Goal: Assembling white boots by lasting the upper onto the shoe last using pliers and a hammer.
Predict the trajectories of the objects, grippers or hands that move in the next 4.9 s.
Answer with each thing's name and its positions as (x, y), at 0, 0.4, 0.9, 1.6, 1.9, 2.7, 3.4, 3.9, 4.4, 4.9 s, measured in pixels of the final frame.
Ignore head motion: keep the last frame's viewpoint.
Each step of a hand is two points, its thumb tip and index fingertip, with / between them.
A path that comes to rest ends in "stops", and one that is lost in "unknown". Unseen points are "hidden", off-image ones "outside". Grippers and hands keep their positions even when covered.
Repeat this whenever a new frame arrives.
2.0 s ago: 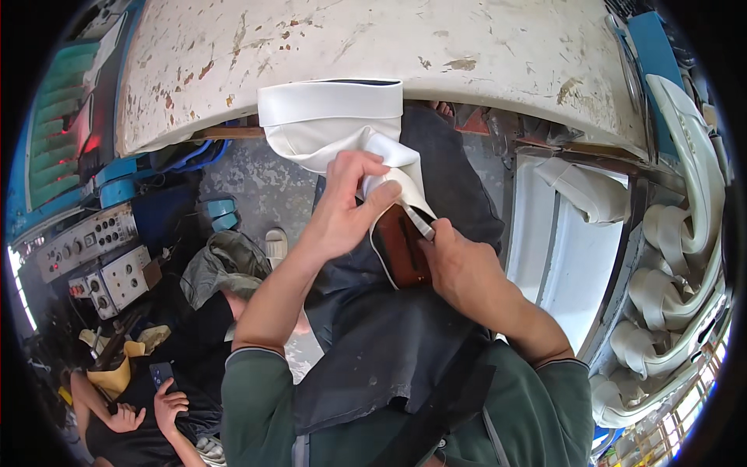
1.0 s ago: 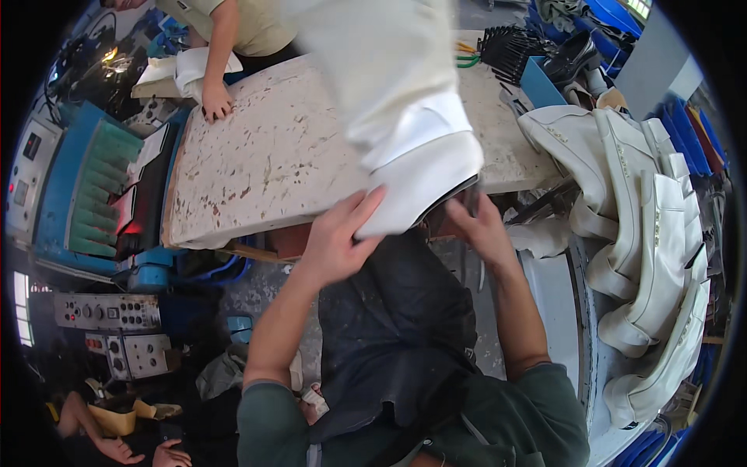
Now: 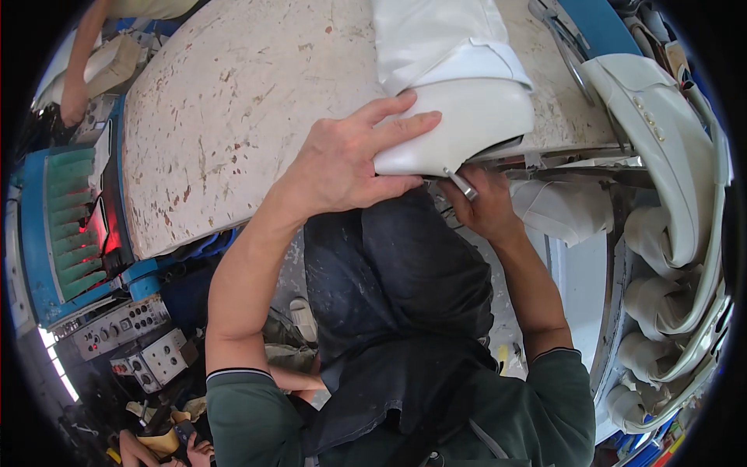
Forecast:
white boot with black toe: (449, 82) (447, 81) (466, 71) (453, 51) (444, 55) (429, 52) (324, 91) (336, 93) stops
metal lasting pliers: (462, 187) (444, 185) (462, 162) (488, 125) (487, 118) (465, 143) (561, 89) (418, 187) (418, 197) (452, 182)
left hand: (404, 183)/(433, 120) (426, 168)/(427, 115) (459, 150)/(453, 98) (441, 115)/(440, 63) (417, 134)/(423, 74) (416, 152)/(424, 86) (266, 129)/(318, 108) (368, 177)/(364, 119) (371, 171)/(353, 115) (377, 160)/(365, 118)
right hand: (440, 185)/(449, 166) (434, 199)/(450, 175) (448, 185)/(465, 166) (487, 141)/(482, 146) (477, 132)/(472, 137) (468, 157)/(449, 174) (508, 121)/(534, 92) (399, 209)/(407, 194) (410, 220)/(424, 209) (436, 203)/(445, 189)

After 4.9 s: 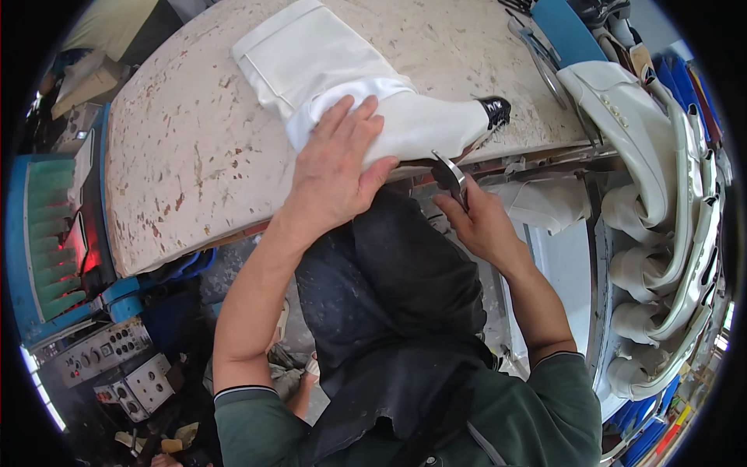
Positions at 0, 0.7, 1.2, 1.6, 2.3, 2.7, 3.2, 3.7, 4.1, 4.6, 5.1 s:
white boot with black toe: (356, 93) (371, 90) (378, 82) (361, 85) (373, 80) (360, 83) (352, 136) (368, 249) (374, 245) (363, 243) (363, 246)
metal lasting pliers: (452, 182) (468, 181) (475, 179) (501, 168) (480, 149) (481, 148) (511, 157) (448, 301) (440, 274) (376, 288) (391, 284)
left hand: (389, 160)/(379, 121) (417, 152)/(413, 98) (441, 146)/(417, 103) (422, 153)/(440, 99) (430, 148)/(438, 95) (428, 163)/(424, 97) (352, 215)/(337, 140) (368, 289)/(369, 249) (379, 290)/(371, 250) (336, 264)/(363, 251) (328, 265)/(356, 256)
right hand: (438, 202)/(445, 189) (448, 189)/(439, 186) (467, 186)/(470, 182) (487, 186)/(475, 186) (482, 174)/(475, 171) (484, 160)/(469, 166) (487, 190)/(484, 156) (441, 324)/(450, 305) (441, 277)/(432, 286) (384, 319)/(402, 304) (391, 286)/(405, 310)

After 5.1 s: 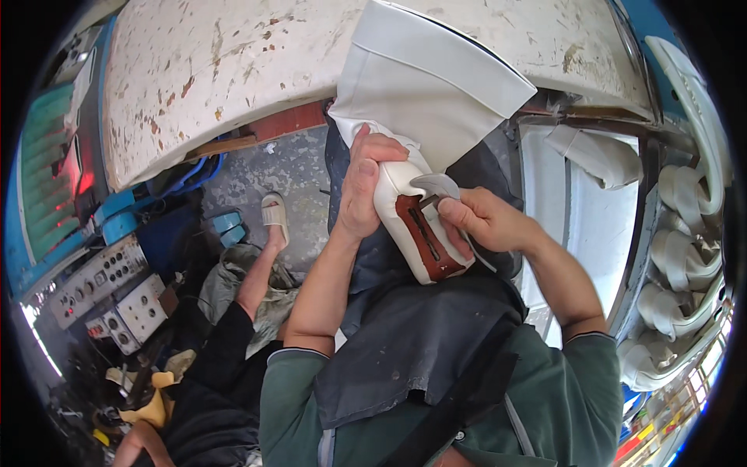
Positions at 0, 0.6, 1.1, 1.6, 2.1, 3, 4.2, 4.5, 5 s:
white boot with black toe: (414, 146) (429, 139) (405, 136) (399, 142) (419, 228) (583, 315) (606, 317) (611, 319) (567, 314)
metal lasting pliers: (441, 196) (445, 200) (434, 183) (438, 195) (566, 215) (620, 214) (588, 220) (561, 270) (602, 196)
left hand: (369, 162)/(402, 158) (381, 156)/(407, 153) (390, 151)/(413, 147) (383, 154)/(407, 151) (369, 289)/(395, 243) (456, 262)/(451, 161) (494, 281)/(491, 179) (499, 300)/(507, 192) (488, 298)/(471, 185)
right hand: (444, 197)/(450, 231) (463, 217)/(470, 216) (444, 210)/(464, 203) (452, 213)/(465, 200) (559, 237)/(567, 237) (640, 210)/(603, 209) (592, 246)/(565, 252) (561, 298)/(524, 303) (607, 217)/(584, 220)

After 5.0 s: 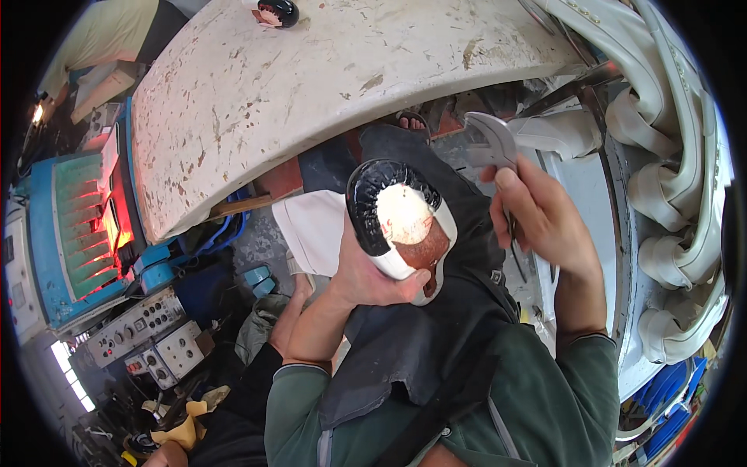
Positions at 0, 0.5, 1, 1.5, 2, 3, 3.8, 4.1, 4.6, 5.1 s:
white boot with black toe: (379, 231) (369, 251) (418, 205) (529, 216) (547, 173) (573, 146) stops
white boot with black toe: (271, 12) (271, 12) (271, 12) (271, 12) (271, 12) (271, 12) (211, 193) (316, 216) (328, 200) (335, 190)
metal lasting pliers: (500, 154) (390, 111) (431, 30) (431, 30) (431, 30) (431, 30) (431, 30) (431, 30) (431, 30) (421, 22)
left hand: (428, 277)/(391, 187) (397, 282)/(363, 200) (462, 274)/(434, 186) (489, 235)/(499, 217) (538, 193)/(542, 192) (311, 84)/(294, 76) (131, 212)/(150, 158) (301, 196)/(330, 187) (366, 231)/(342, 186) (380, 213)/(342, 179)
right hand: (506, 169)/(499, 184) (401, 137)/(416, 120) (413, 227)/(426, 155) (560, 225)/(536, 205) (560, 218)/(559, 206) (454, 160)/(455, 140) (361, 183)/(324, 124) (425, 274)/(402, 215) (396, 206)/(388, 190) (424, 41)/(437, 17)

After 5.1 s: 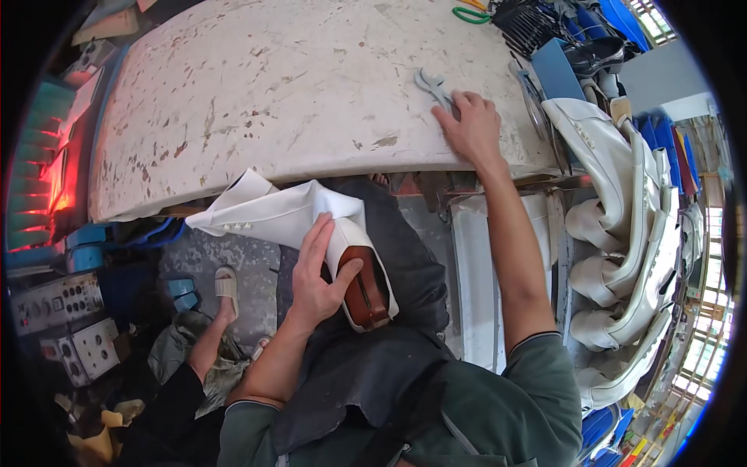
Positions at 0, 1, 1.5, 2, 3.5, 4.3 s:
white boot with black toe: (327, 231) (323, 228) (322, 232) (308, 236) (449, 111) (448, 94)
metal lasting pliers: (442, 96) (385, 251) (379, 269) (364, 233) (455, 184) (456, 176)
left hand: (359, 262)/(330, 221) (356, 254)/(344, 214) (352, 251)/(341, 226) (366, 329)/(338, 286) (408, 169)/(437, 124) (437, 159)/(442, 120)
right hand: (436, 112)/(454, 94) (377, 270)/(389, 260) (383, 294)/(395, 279) (346, 254)/(362, 244) (427, 185)/(442, 170) (441, 185)/(435, 179)

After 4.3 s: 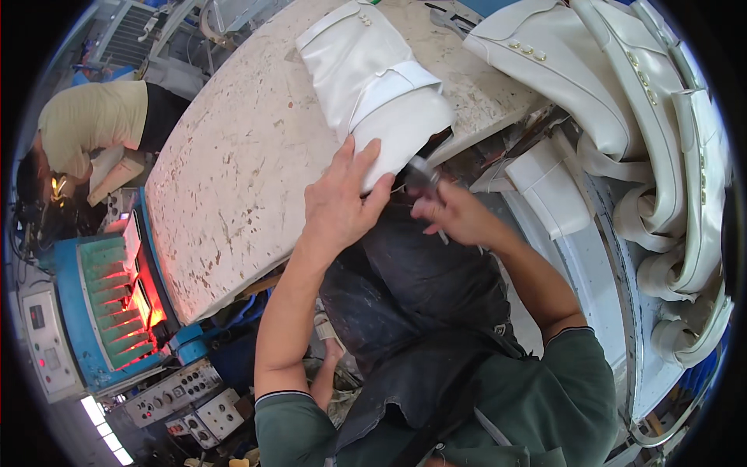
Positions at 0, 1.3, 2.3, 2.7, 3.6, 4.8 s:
white boot with black toe: (379, 99) (340, 75) (355, 92) (292, 150) (316, 149) (319, 143)
metal lasting pliers: (425, 181) (394, 124) (435, 159) (446, 37) (393, 199) (426, 189)
left hand: (389, 182)/(372, 141) (357, 148)/(343, 122) (335, 168)/(333, 111) (292, 176)/(316, 170) (351, 204)/(322, 169) (360, 183)/(338, 138)
right hand: (416, 198)/(416, 189) (398, 143)/(399, 149) (403, 192)/(423, 150) (442, 91)/(447, 77) (394, 217)/(404, 201) (402, 205)/(404, 194)

